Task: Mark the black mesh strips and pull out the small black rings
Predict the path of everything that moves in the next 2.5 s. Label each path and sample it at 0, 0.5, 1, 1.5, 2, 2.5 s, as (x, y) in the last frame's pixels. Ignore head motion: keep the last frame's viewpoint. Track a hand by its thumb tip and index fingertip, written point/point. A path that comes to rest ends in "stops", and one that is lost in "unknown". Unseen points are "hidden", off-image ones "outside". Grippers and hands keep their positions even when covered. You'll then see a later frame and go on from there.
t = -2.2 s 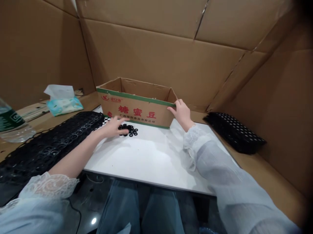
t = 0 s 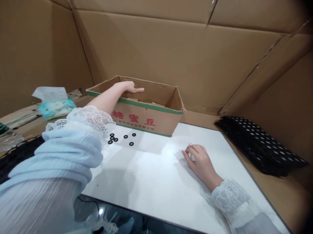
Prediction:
white marking pen: hidden (189, 153) (179, 147) (179, 147) (179, 147) hidden
left hand: (142, 93)/(132, 93) (142, 70)/(137, 79) (108, 144)/(118, 136) (111, 144)/(117, 140) (115, 138)/(115, 137) (114, 135)/(113, 136)
right hand: (184, 153)/(186, 155) (182, 155)/(183, 156) (130, 145)/(123, 136) (127, 140)/(127, 138) (142, 144)/(137, 141) (157, 86)/(156, 98)

